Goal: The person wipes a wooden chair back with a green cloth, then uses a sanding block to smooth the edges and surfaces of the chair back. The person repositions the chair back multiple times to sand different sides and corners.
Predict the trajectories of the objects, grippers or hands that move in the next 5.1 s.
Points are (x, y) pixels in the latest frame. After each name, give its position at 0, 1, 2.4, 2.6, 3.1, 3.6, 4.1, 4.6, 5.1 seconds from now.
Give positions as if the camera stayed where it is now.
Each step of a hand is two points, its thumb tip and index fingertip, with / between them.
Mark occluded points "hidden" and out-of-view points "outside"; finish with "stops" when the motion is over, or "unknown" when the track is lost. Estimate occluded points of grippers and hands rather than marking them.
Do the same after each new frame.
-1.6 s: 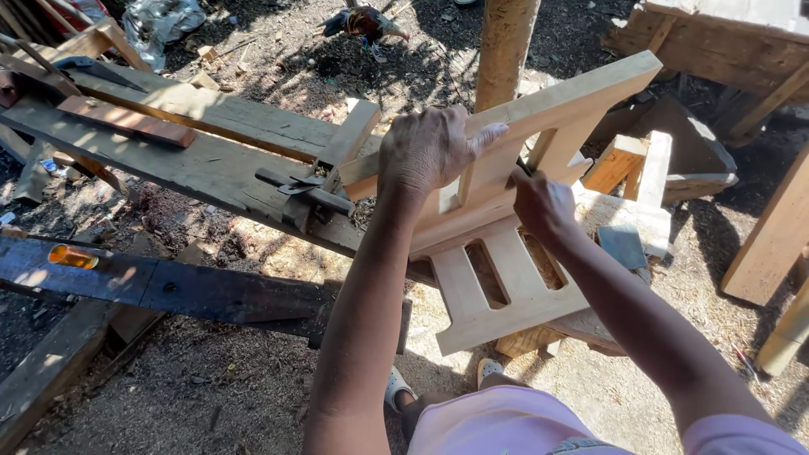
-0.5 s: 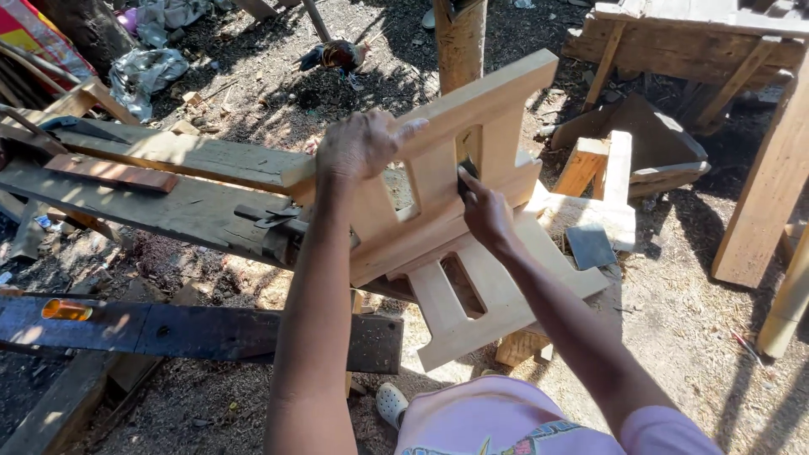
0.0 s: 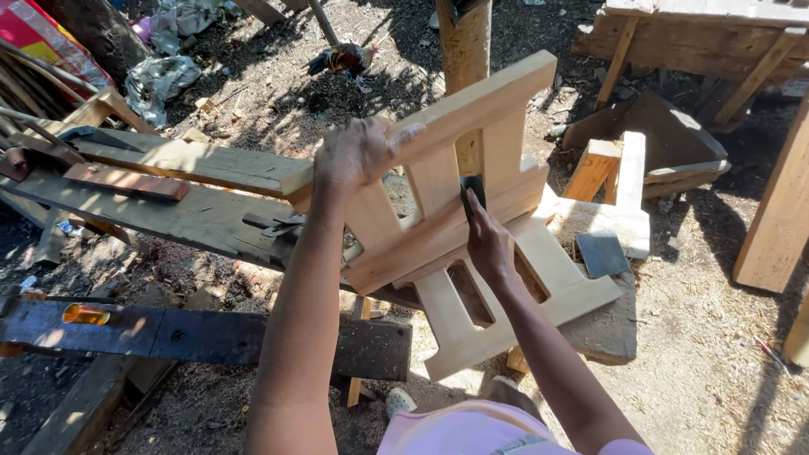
slatted wooden chair back: (432, 179) (413, 180) (403, 185) (397, 174) (398, 169) (411, 180) (430, 177) stops
dark sanding block: (473, 190) (452, 166) (453, 181) (444, 179) (445, 184) (525, 182) (496, 131) (501, 144) (528, 144)
left hand: (413, 122)/(379, 147) (407, 128)/(376, 142) (395, 120)/(361, 125) (389, 115)/(358, 112) (389, 111)/(359, 133) (393, 129)/(366, 144) (407, 136)/(373, 145) (410, 136)/(379, 145) (404, 131)/(373, 149)
right hand: (473, 217)/(471, 187) (460, 195)/(446, 173) (470, 202)/(448, 186) (453, 197)/(439, 181) (451, 204)/(442, 180) (529, 201)/(529, 175) (496, 148)/(486, 134) (498, 164)/(495, 141) (535, 151)/(529, 136)

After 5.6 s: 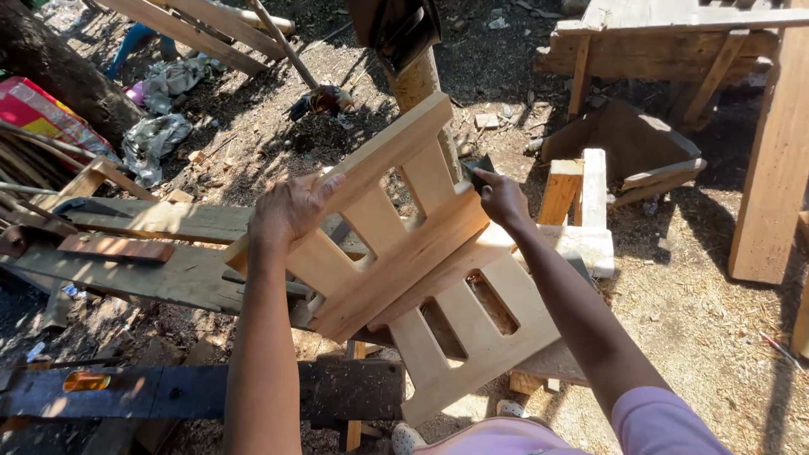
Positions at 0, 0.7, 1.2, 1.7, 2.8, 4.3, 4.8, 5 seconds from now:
slatted wooden chair back: (375, 222) (365, 232) (422, 281) (413, 302) (405, 308) (402, 291) (395, 295) (395, 293)
dark sanding block: (478, 171) (567, 319) (562, 392) (481, 348) (452, 361) (441, 275) (437, 192) (424, 238)
left hand: (338, 176)/(320, 185) (314, 172)/(313, 194) (339, 271)/(350, 284) (344, 313)/(343, 317) (362, 323)/(340, 292) (368, 309)/(337, 286) (361, 309)/(332, 283) (362, 302)/(332, 280)
right hand: (485, 193)/(473, 172) (563, 321)/(557, 315) (546, 415)/(553, 399) (460, 366)/(490, 352) (408, 417)/(443, 358) (418, 305)/(428, 269) (415, 208)/(426, 186) (407, 260)/(413, 230)

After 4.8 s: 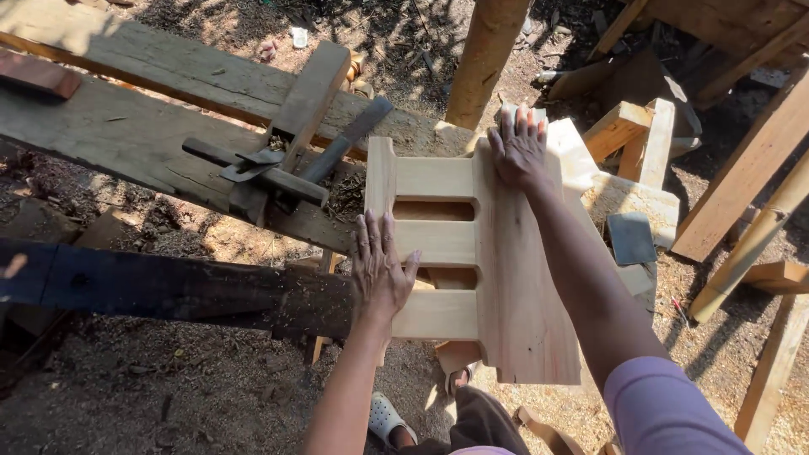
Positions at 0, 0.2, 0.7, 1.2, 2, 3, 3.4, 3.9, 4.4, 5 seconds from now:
dark sanding block: (521, 123) (507, 179) (502, 274) (490, 110) (522, 291) (549, 278) (560, 237) (542, 103) (541, 316) (532, 119)
left hand: (416, 251)/(382, 212) (418, 243)/(380, 207) (420, 241)/(382, 208) (417, 243)/(380, 206) (414, 251)/(377, 216) (407, 247)/(374, 214) (412, 239)/(377, 207) (413, 240)/(378, 206) (416, 240)/(381, 206) (419, 234)/(383, 202)
right hand: (489, 137)/(504, 111) (479, 201)/(492, 165) (473, 303)/(486, 262) (464, 126)/(474, 97) (491, 322)/(503, 282) (520, 302)/(533, 266) (534, 259)/(545, 223) (512, 124)/(521, 98) (508, 348)/(522, 306) (508, 132)/(514, 104)

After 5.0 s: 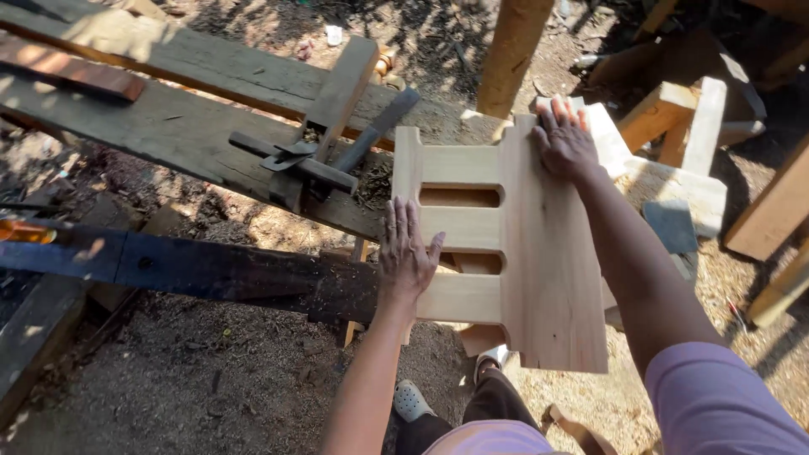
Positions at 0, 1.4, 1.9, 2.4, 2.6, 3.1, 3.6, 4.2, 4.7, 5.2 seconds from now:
slatted wooden chair back: (496, 233) (500, 235) (493, 224) (490, 226) (491, 227) (489, 230) (487, 219) (490, 227) (488, 216) (496, 217)
dark sanding block: (560, 114) (514, 121) (528, 218) (531, 222) (523, 149) (539, 146) (583, 293) (560, 104) (557, 241) (533, 208)
left hand: (441, 233)/(406, 201) (439, 234)/(408, 202) (437, 224)/(407, 194) (434, 226)/(405, 196) (431, 228)/(403, 198) (425, 229)/(399, 198) (428, 220)/(400, 192) (427, 227)/(400, 196) (428, 214)/(401, 187) (438, 213)/(410, 186)
right hand: (534, 128)/(541, 100) (488, 140)/(494, 109) (502, 245)/(510, 206) (503, 245)/(512, 208) (496, 169)/(505, 137) (512, 169)/(520, 137) (552, 321)/(563, 281) (529, 118)/(538, 90) (531, 272)/(539, 232) (508, 234)/(513, 196)

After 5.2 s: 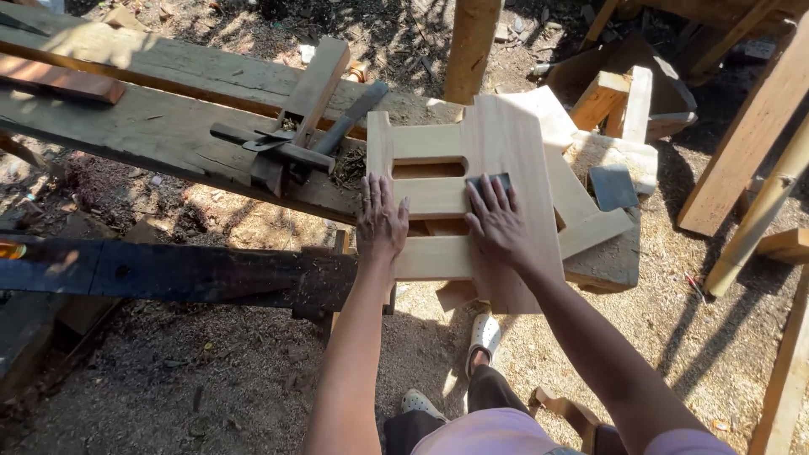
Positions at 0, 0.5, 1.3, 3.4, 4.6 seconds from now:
slatted wooden chair back: (458, 200) (451, 204) (460, 213) (419, 222) (465, 229)
dark sanding block: (489, 190) (469, 95) (510, 254) (492, 141) (525, 147)
left hand: (405, 198)/(379, 175) (393, 202)/(370, 181) (400, 210)/(380, 189) (411, 256)/(396, 223) (420, 230)/(395, 196)
right hand: (468, 214)/(471, 180) (447, 108)/(458, 86) (485, 281)/(496, 246) (458, 162)/(473, 136) (511, 162)/(532, 132)

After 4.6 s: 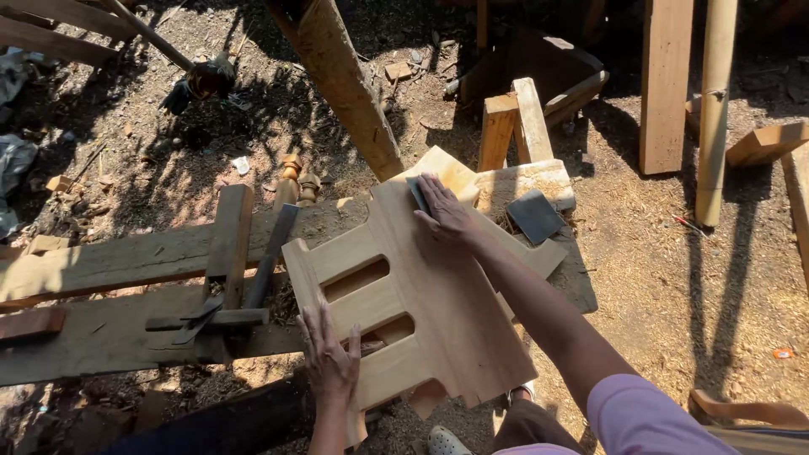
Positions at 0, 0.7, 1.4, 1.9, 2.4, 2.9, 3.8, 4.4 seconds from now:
slatted wooden chair back: (398, 301) (388, 288) (399, 292) (399, 290) (399, 288) (395, 285) (386, 270) (402, 274)
dark sanding block: (421, 193) (462, 280) (445, 229) (440, 200) (420, 189) (438, 235) (425, 289) (341, 337)
left hand: (355, 326)/(319, 303) (348, 317)/(312, 298) (353, 319)/(317, 299) (356, 317)/(318, 297) (357, 319)/(319, 298) (354, 316)/(315, 297) (455, 303)/(429, 268) (362, 339)/(332, 315)
right hand: (415, 213)/(421, 177) (454, 305)/(454, 262) (442, 238)/(440, 204) (440, 211)/(436, 179) (422, 201)/(419, 172) (427, 259)/(429, 221) (470, 277)/(475, 246) (447, 276)/(475, 240)

